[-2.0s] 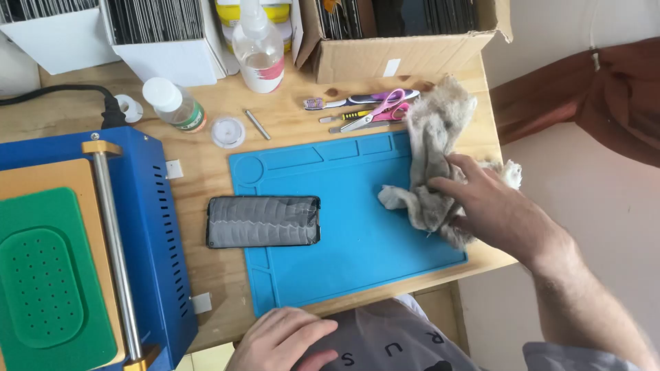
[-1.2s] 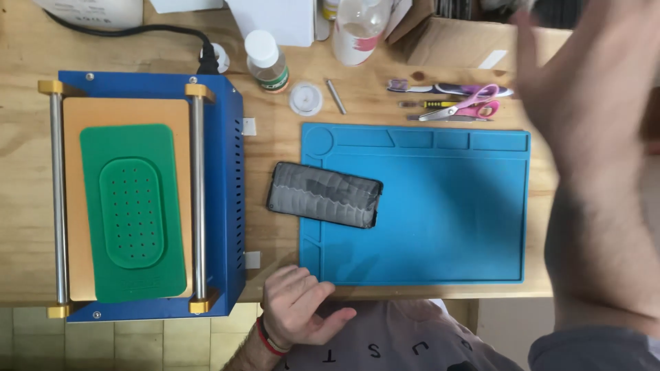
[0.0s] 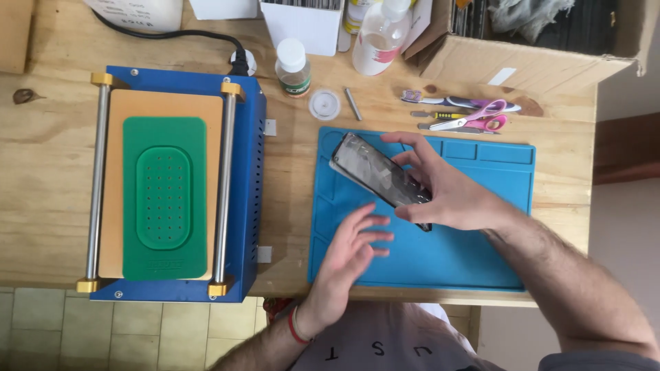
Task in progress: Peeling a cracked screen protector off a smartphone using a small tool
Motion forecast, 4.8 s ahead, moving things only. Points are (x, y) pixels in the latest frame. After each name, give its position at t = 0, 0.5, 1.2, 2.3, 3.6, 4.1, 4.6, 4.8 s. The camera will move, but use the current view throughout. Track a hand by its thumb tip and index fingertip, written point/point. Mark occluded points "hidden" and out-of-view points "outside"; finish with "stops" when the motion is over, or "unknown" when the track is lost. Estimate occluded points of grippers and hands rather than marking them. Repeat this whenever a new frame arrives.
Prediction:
cracked smartphone screen: (381, 179) (414, 194) (389, 208) (417, 198) (421, 216) (417, 212) (418, 228) (419, 230)
left hand: (367, 246)/(376, 204) (385, 182)/(411, 154) (410, 256)/(411, 198) (411, 220)/(438, 172) (413, 196)/(413, 181) (391, 177)/(442, 178) (408, 183)/(453, 206) (411, 186)/(456, 209)
right hand: (399, 213)/(382, 141) (442, 220)/(464, 165) (476, 206)/(482, 186) (445, 197)/(439, 187) (428, 204)/(426, 188) (428, 199)/(435, 173) (428, 192)/(424, 182) (428, 194)/(425, 184)

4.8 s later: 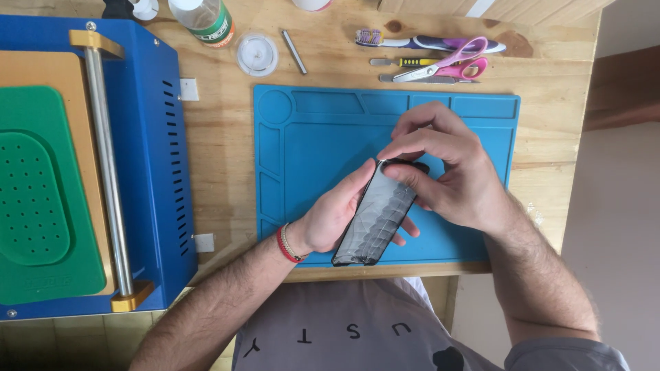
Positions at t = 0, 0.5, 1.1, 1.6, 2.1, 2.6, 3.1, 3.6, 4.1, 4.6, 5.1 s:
cracked smartphone screen: (377, 212) (378, 211) (375, 200) (372, 201) (371, 195) (371, 201) (367, 201) stops
left hand: (370, 158)/(424, 181) (371, 159)/(422, 182) (379, 174)/(394, 157) (381, 172)/(394, 158) (374, 166)/(380, 169) (378, 169)/(384, 163) (376, 165)/(378, 162) (378, 161)/(386, 160) (380, 157)/(384, 163) stops
right hand: (388, 170)/(383, 158) (388, 171)/(385, 159) (396, 163)/(394, 147) (386, 157)/(392, 154) (438, 113)/(442, 115) (407, 140)/(409, 140) (420, 128)/(407, 119) (393, 159)/(393, 150) (413, 147)/(415, 149) (415, 133)/(397, 128) (403, 162)/(407, 161)

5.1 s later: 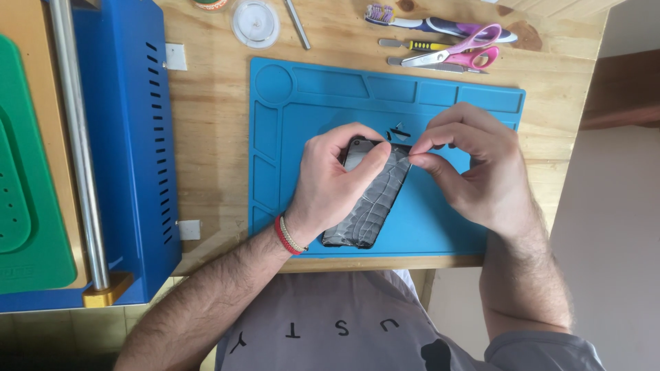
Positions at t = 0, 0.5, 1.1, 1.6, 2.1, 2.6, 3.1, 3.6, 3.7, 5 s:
left hand: (386, 145)/(386, 152) (384, 142)/(383, 154) (387, 147)/(388, 150) (392, 155)/(401, 153) (389, 151)/(395, 152) (387, 150)/(395, 154) (390, 150)/(397, 156) (396, 151)/(387, 151) (391, 148)/(382, 151) (370, 132)/(361, 139)
right hand: (412, 153)/(416, 152) (415, 145)/(423, 142) (399, 149)/(404, 146) (404, 159)/(413, 153) (432, 130)/(434, 134) (421, 134)/(426, 142) (413, 140)/(413, 153) (428, 137)/(418, 141) (408, 153)/(411, 149) (393, 150)/(397, 151)

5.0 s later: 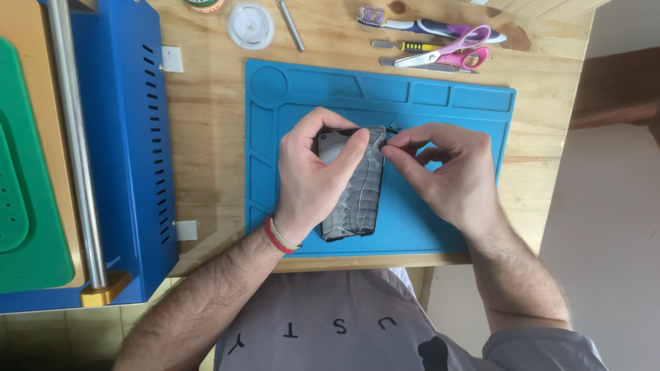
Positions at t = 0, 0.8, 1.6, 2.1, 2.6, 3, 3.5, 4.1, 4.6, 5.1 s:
cracked smartphone screen: (352, 183) (349, 184) (347, 178) (349, 180) (351, 178) (353, 177) (349, 181) (348, 190) (338, 178) (332, 169)
left hand: (363, 130)/(356, 137) (357, 132)/(352, 131) (354, 128)/(348, 131) (356, 129)/(349, 128) (354, 127)/(347, 128) (350, 126)/(343, 128) (351, 125)/(344, 127) (355, 127)/(346, 124) (341, 119)/(333, 120) (329, 110)/(322, 115)
right hand: (387, 148)/(391, 149) (396, 142)/(402, 145) (373, 165)/(383, 159) (377, 166)/(384, 165) (383, 161)/(386, 163) (388, 154)/(389, 160) (393, 166)/(393, 173) (419, 141)/(423, 143) (388, 138)/(393, 132) (371, 177)/(372, 176)

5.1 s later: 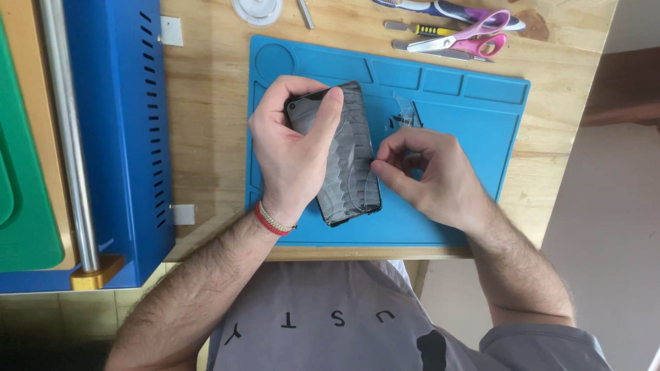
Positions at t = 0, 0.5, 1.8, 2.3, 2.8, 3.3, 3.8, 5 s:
cracked smartphone screen: (336, 155) (342, 154) (351, 135) (326, 107) (321, 108) (300, 99) (294, 99) (343, 124)
left hand: (335, 91)/(327, 96) (334, 94)/(326, 100) (353, 102)/(316, 60) (353, 103)/(342, 79) (346, 97)/(336, 78) (321, 86)/(302, 76) (313, 86)/(288, 81) (358, 122)/(347, 78)
right hand: (376, 165)/(377, 163) (380, 160)/(381, 154) (389, 160)/(391, 152) (378, 183)/(389, 151) (367, 179)/(373, 169) (385, 149)/(390, 148) (410, 124)/(416, 137) (374, 155)/(385, 135)

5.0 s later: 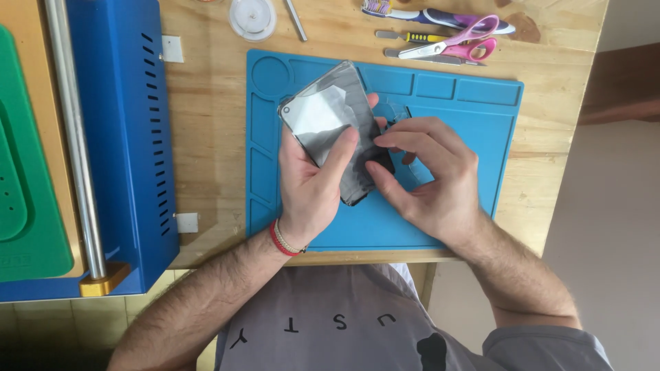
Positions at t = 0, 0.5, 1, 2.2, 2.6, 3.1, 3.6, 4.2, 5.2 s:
cracked smartphone screen: (337, 134) (335, 140) (340, 141) (368, 169) (381, 187) (375, 183) stops
left hand: (351, 132)/(340, 90) (353, 140)/(337, 101) (359, 140)/(347, 100) (327, 114)/(399, 120) (392, 169)/(401, 143) (364, 135)/(367, 117) (361, 127)/(356, 125) (348, 127)/(347, 125) (338, 123)/(340, 122)
right hand: (369, 162)/(379, 143) (363, 167)/(391, 152) (387, 156)/(395, 143) (426, 119)/(434, 108) (404, 144)/(403, 121) (412, 134)/(398, 136) (407, 133)/(402, 133) (402, 130)/(394, 132) (400, 132)/(395, 134)

